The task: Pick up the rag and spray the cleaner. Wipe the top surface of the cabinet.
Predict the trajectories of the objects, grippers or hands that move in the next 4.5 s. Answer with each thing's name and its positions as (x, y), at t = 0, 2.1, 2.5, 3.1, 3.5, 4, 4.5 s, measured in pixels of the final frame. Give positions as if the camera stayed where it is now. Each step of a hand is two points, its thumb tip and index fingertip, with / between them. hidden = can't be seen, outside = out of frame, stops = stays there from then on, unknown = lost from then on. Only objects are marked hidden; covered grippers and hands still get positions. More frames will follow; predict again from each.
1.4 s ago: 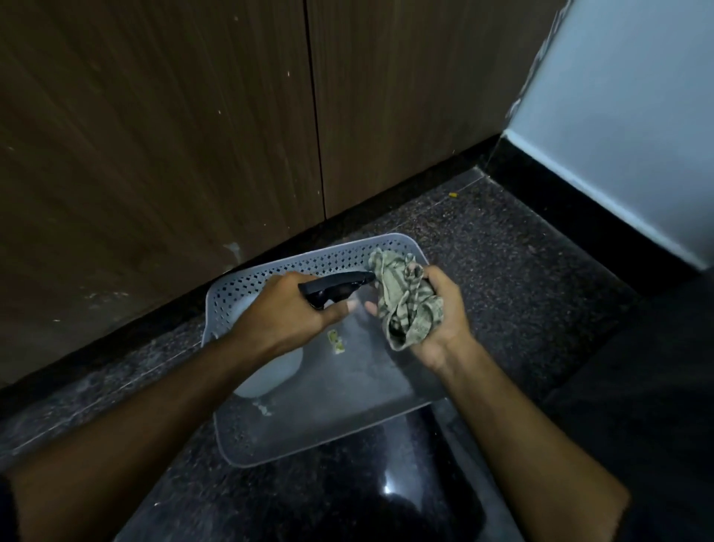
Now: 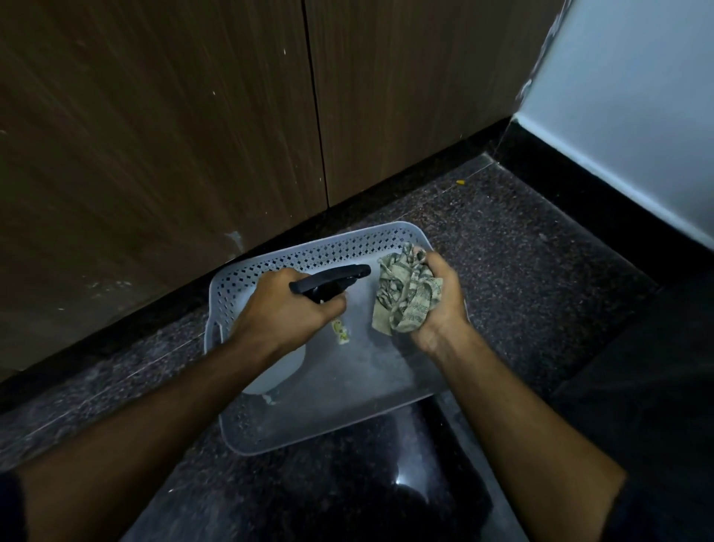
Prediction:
white spray bottle with black trigger: (277, 339) (287, 317) stops
checkered beige rag: (406, 292) (461, 266) outside hidden hidden hidden hidden
right hand: (415, 253)/(398, 264) (466, 210)/(452, 221) outside unknown

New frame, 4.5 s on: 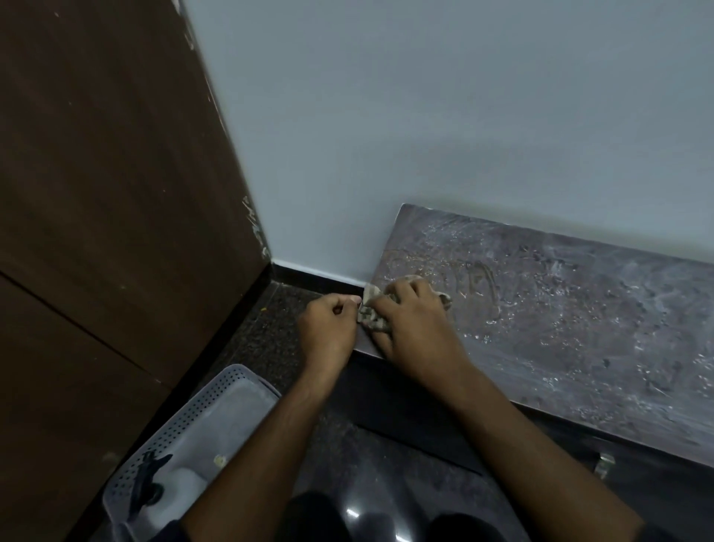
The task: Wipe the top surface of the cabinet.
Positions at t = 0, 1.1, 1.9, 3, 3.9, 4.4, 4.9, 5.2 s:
checkered beige rag: (386, 308) (380, 307) (386, 307) (385, 320) (397, 289) (406, 269) (404, 258) (410, 235)
left hand: (348, 299)/(359, 296) (349, 282)/(357, 282) (355, 282)/(359, 279) (355, 277)/(358, 275) (367, 257)/(375, 267) (386, 248)/(385, 244) (386, 238)/(386, 234) (392, 224)/(391, 220)
right hand: (369, 324)/(373, 304) (362, 330)/(363, 295) (381, 314)/(371, 287) (374, 323)/(364, 294) (389, 275)/(384, 259) (400, 257)/(396, 245) (401, 242)/(396, 232) (405, 218)/(406, 208)

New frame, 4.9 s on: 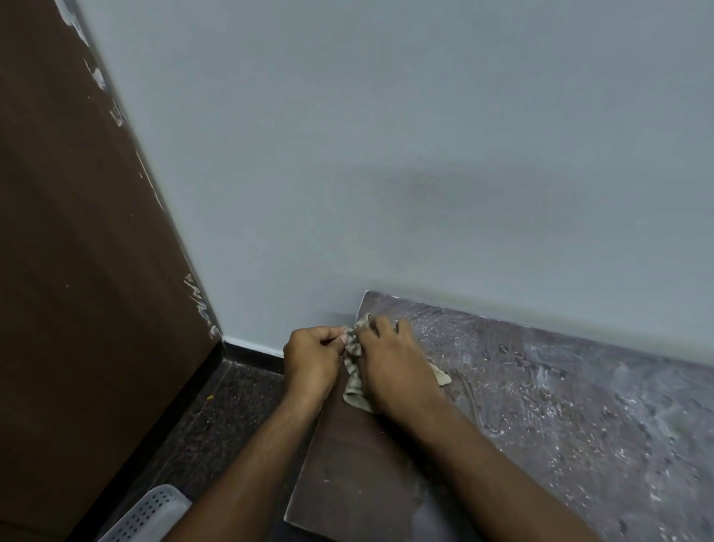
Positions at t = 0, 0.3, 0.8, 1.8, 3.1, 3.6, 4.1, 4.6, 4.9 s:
checkered beige rag: (368, 365) (375, 332) (381, 326) (334, 438) (348, 500) (397, 495) (421, 428) (433, 351) (431, 332)
left hand: (347, 336)/(347, 330) (354, 318)/(353, 313) (359, 312)/(357, 307) (295, 395)/(296, 397) (316, 434)/(316, 428) (359, 438)/(358, 434) (374, 402)/(375, 388) (396, 356)/(396, 342) (399, 333)/(401, 323)
right hand: (364, 346)/(359, 331) (369, 313)/(370, 298) (374, 310)/(377, 298) (326, 422)/(325, 392) (338, 507)/(330, 458) (392, 484)/(384, 446) (421, 414)/(409, 382) (433, 338)/(428, 316) (428, 317)/(426, 296)

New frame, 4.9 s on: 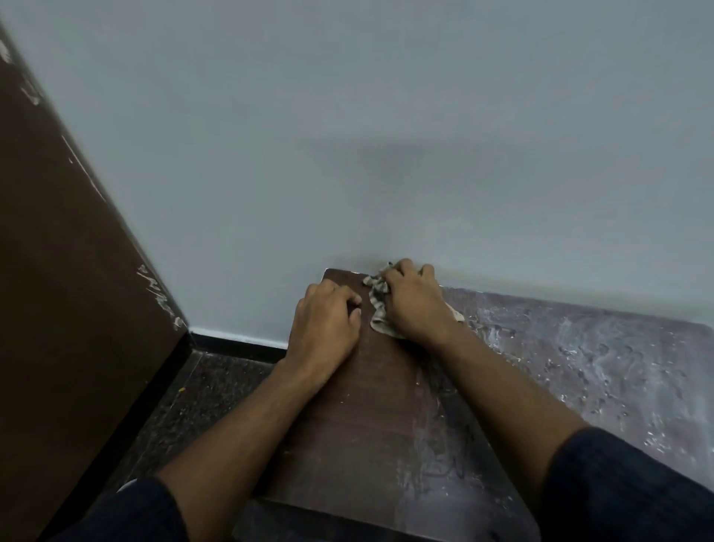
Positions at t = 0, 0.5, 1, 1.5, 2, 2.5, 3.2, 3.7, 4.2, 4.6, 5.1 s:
checkered beige rag: (390, 304) (382, 301) (374, 326) (362, 412) (390, 464) (397, 477) (441, 438) (435, 383) (436, 351) (431, 328) (434, 303)
left hand: (357, 306)/(359, 297) (336, 297)/(341, 285) (334, 322)/(339, 313) (328, 380)/(333, 371) (338, 399)/(342, 397) (345, 403)/(349, 400) (391, 411)/(397, 409) (400, 371)/(407, 358) (411, 328)/(411, 319) (407, 309)/(409, 289) (403, 298)/(404, 282)
right hand: (386, 289)/(384, 269) (378, 290)/(374, 268) (375, 316)/(369, 291) (359, 406)/(350, 371) (388, 466)/(378, 424) (390, 492)/(385, 438) (444, 425)/(439, 385) (440, 368)/(435, 346) (435, 335)/(428, 316) (427, 312)/(422, 293) (432, 284)/(430, 267)

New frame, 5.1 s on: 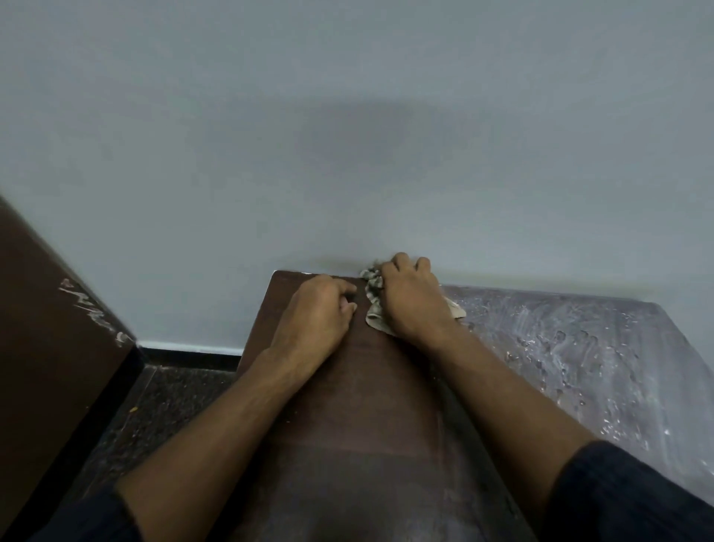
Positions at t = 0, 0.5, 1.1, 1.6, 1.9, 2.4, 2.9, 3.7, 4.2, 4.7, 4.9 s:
checkered beige rag: (390, 301) (365, 313) (366, 332) (385, 353) (389, 400) (397, 425) (407, 524) outside (477, 494) (461, 466) (448, 367)
left hand: (355, 298)/(356, 281) (337, 296)/(343, 289) (335, 315)/(342, 298) (340, 336)/(349, 327) (356, 367)/(359, 359) (363, 396)/(366, 395) (380, 425)/(377, 430) (432, 446)/(429, 450) (438, 435)/(442, 438) (417, 382)/(422, 383) (413, 353)/(416, 350)
right hand: (387, 281)/(385, 263) (359, 300)/(357, 282) (363, 319)/(356, 296) (382, 339)/(377, 313) (382, 387)/(374, 361) (386, 416)/(384, 379) (394, 541)/(392, 469) outside/(454, 492) (464, 483)/(463, 436) (460, 450)/(442, 408) (446, 352)/(440, 328)

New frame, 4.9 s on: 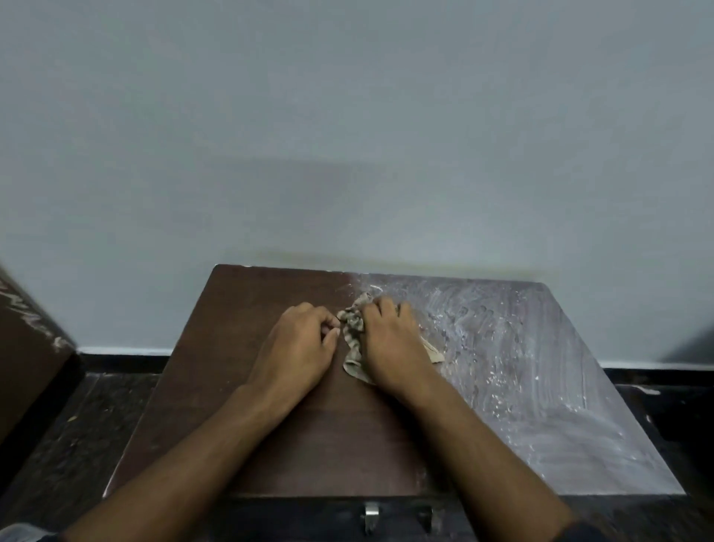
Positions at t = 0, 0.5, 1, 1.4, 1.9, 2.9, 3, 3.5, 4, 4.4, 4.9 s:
checkered beige rag: (368, 339) (349, 303) (358, 291) (351, 312) (361, 377) (369, 448) (377, 440) (392, 441) (414, 460) (425, 419) (417, 368)
left hand: (336, 326)/(339, 325) (325, 287)/(325, 287) (321, 282)/(323, 276) (323, 299)/(327, 298) (326, 349)/(328, 351) (330, 396)/(331, 396) (330, 397)/(332, 401) (347, 409)/(347, 416) (375, 411)/(375, 409) (387, 381)/(389, 381) (376, 352)/(385, 348)
right hand: (366, 326)/(362, 306) (345, 291)/(344, 275) (356, 279)/(356, 261) (348, 303)/(343, 282) (358, 367)/(352, 344) (360, 455)/(352, 414) (374, 440)/(366, 405) (387, 442)/(382, 405) (401, 474)/(400, 422) (419, 410)/(412, 370) (414, 354)/(410, 327)

